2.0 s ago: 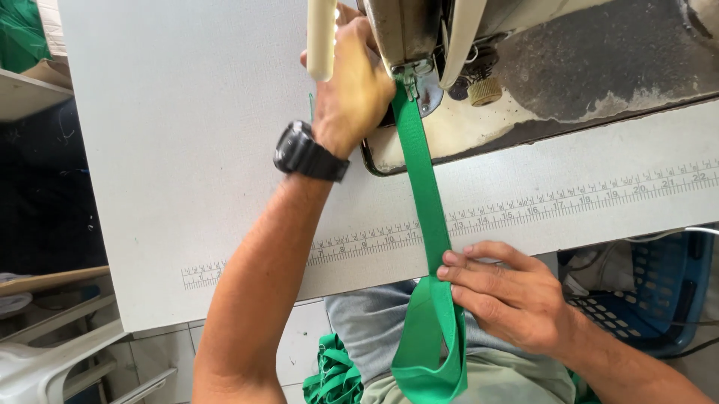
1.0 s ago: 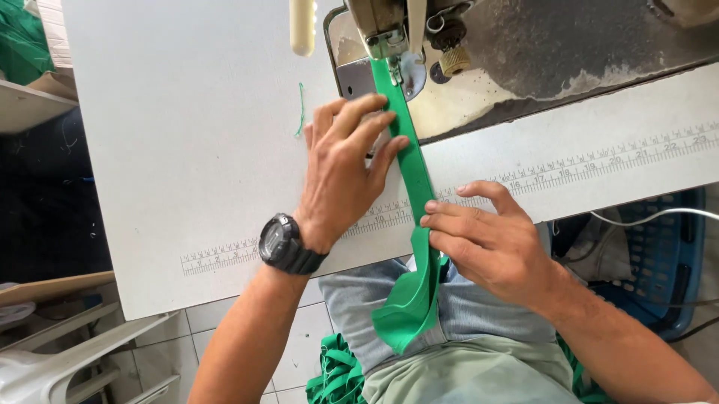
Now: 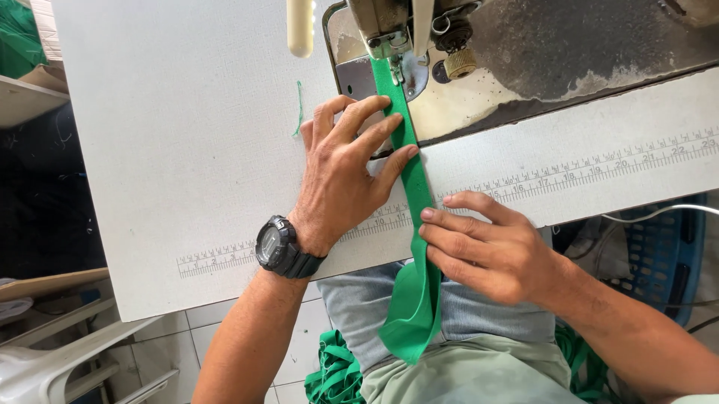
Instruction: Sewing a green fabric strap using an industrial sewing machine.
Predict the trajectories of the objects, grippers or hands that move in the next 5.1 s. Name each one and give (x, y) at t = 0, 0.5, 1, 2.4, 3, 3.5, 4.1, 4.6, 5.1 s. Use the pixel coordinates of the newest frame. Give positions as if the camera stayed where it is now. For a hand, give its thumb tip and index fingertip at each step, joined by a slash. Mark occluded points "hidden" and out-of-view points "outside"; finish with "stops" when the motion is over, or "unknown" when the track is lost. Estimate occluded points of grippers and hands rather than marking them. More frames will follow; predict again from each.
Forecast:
green fabric strap: (421, 202) (423, 199) (423, 205) (422, 199) (420, 188) (410, 179) (408, 158) (418, 181) (425, 224)
left hand: (413, 149)/(399, 122) (413, 153)/(400, 129) (427, 168)/(411, 133) (380, 33)/(358, 30) (364, 25)/(368, 13) outside (349, 53)/(338, 45) (416, 317)/(413, 311) (449, 367)/(423, 381)
right hand: (428, 252)/(435, 254) (443, 248)/(442, 252) (450, 241)/(438, 246) (444, 236)/(441, 247) (444, 220)/(433, 225) (425, 177)/(412, 184) (473, 183)/(419, 170) (470, 248)/(444, 234) (455, 279)/(434, 261)

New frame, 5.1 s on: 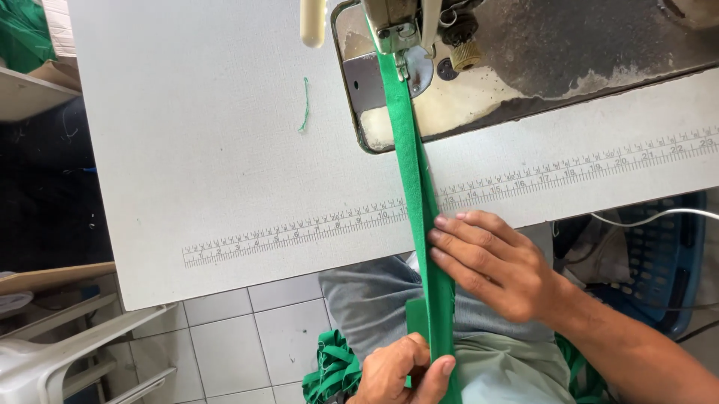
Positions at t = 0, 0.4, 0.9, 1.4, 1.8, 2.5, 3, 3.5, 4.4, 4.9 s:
green fabric strap: (425, 219) (422, 208) (422, 207) (421, 208) (421, 214) (423, 200) (424, 198) (417, 197) (417, 182) (416, 161)
left hand: (446, 360)/(420, 374) (459, 354)/(426, 365) (456, 356)/(428, 357) (454, 359)/(422, 357) (423, 238)/(404, 223) (424, 184)/(408, 135) (427, 202)/(429, 157) (372, 99)/(372, 84) (372, 8)/(362, 3) outside
right hand: (453, 272)/(433, 254) (448, 260)/(443, 261) (448, 271)/(438, 266) (442, 271)/(434, 260) (436, 268)/(435, 262) (439, 255)/(441, 254) (444, 262)/(440, 259) (434, 257)/(437, 261) (436, 222)/(428, 223) (436, 176)/(422, 181)

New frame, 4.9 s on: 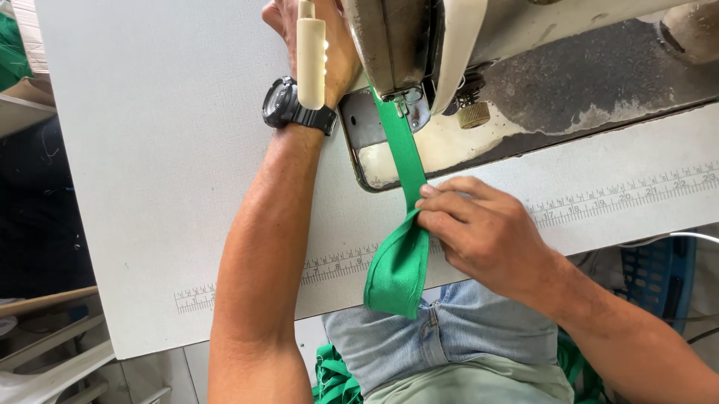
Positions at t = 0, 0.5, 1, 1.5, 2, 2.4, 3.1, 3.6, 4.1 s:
green fabric strap: (415, 193) (405, 178) (438, 169) (412, 276) (425, 256) (426, 260) (428, 261) (438, 272) (438, 272)
left hand: (332, 3)/(333, 7) outside (396, 375)/(388, 371) outside/(422, 402) outside/(455, 398) outside/(452, 399) outside (425, 227)/(410, 186) (422, 231)/(414, 188)
right hand: (437, 213)/(423, 218) (416, 177)/(407, 188) (474, 276)/(453, 257) (439, 358)/(426, 345) (460, 337)/(445, 327) (457, 339)/(449, 337) (462, 345)/(455, 341) (467, 345)/(461, 339) (467, 343)/(466, 344)

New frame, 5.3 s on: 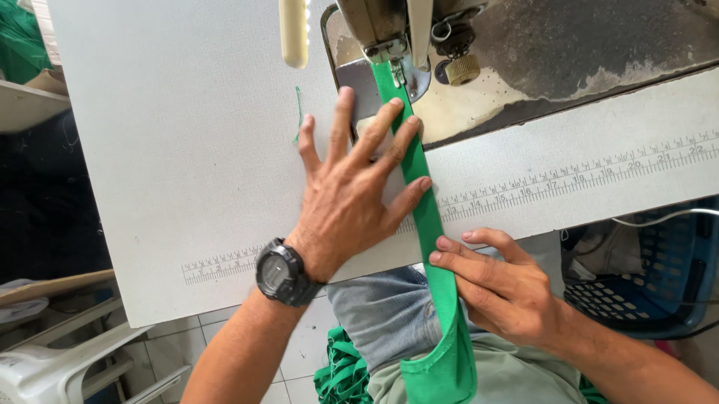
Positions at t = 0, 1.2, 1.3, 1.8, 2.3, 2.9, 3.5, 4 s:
green fabric strap: (429, 224) (427, 228) (429, 233) (428, 228) (430, 224) (424, 224) (422, 216) (418, 208)
left hand: (425, 183)/(414, 120) (426, 244)/(430, 189) (425, 256)/(434, 204) (427, 236)/(418, 192) (433, 239)/(425, 190) (429, 243)/(426, 176) (369, 86)/(359, 91) (358, 48)/(358, 50)
right hand: (452, 294)/(446, 279) (460, 289)/(446, 278) (457, 289)/(446, 279) (457, 290)/(452, 289) (464, 286)/(457, 284) (461, 288)/(453, 286) (457, 285)/(446, 280) (449, 282)/(442, 275)

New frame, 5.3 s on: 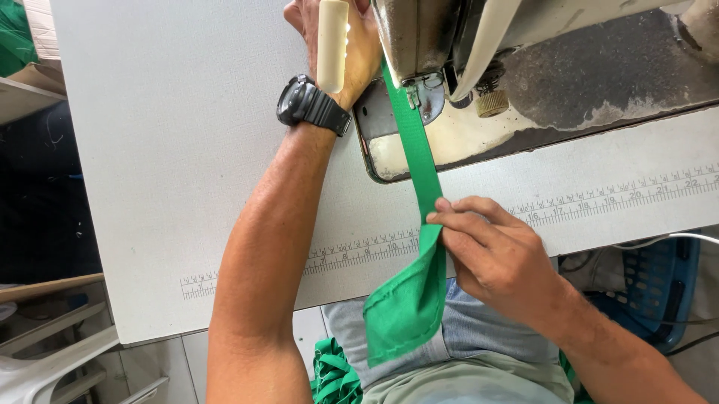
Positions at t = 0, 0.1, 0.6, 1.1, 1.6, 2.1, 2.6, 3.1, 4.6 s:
green fabric strap: (429, 204) (427, 197) (413, 172) (412, 187) (427, 237) (432, 225) (431, 210) (433, 209) (435, 229)
left hand: (366, 6)/(363, 14) outside unknown
right hand: (447, 234)/(439, 230) (445, 225)/(436, 223) (431, 171)/(425, 183) (435, 175)/(421, 175) (474, 286)/(448, 269) (452, 278)/(454, 283) (463, 292)/(453, 281) (462, 289)/(454, 277) (455, 266)/(456, 264)

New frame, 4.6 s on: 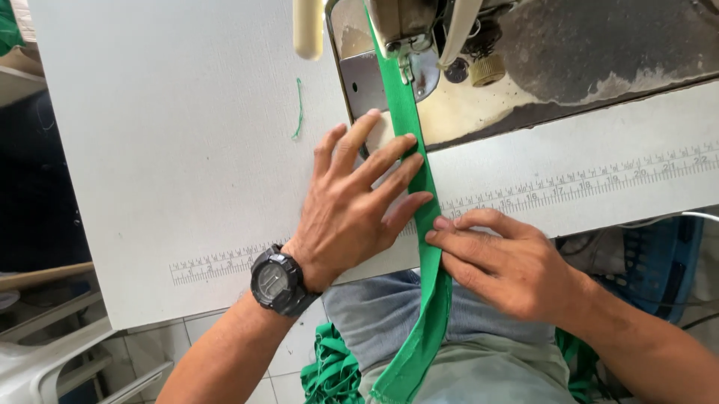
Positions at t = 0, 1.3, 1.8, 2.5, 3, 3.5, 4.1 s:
green fabric strap: (427, 219) (422, 194) (420, 180) (405, 142) (411, 158) (418, 181) (421, 168)
left hand: (429, 194)/(419, 160) (379, 26)/outside (358, 4)/outside outside (373, 165)/(370, 127) (393, 224)/(398, 191) (409, 221)/(424, 192)
right hand: (447, 258)/(448, 256) (445, 236)/(442, 236) (440, 200)/(432, 201) (431, 142)/(418, 154) (433, 192)/(419, 179) (447, 248)/(434, 234) (450, 245)/(441, 236)

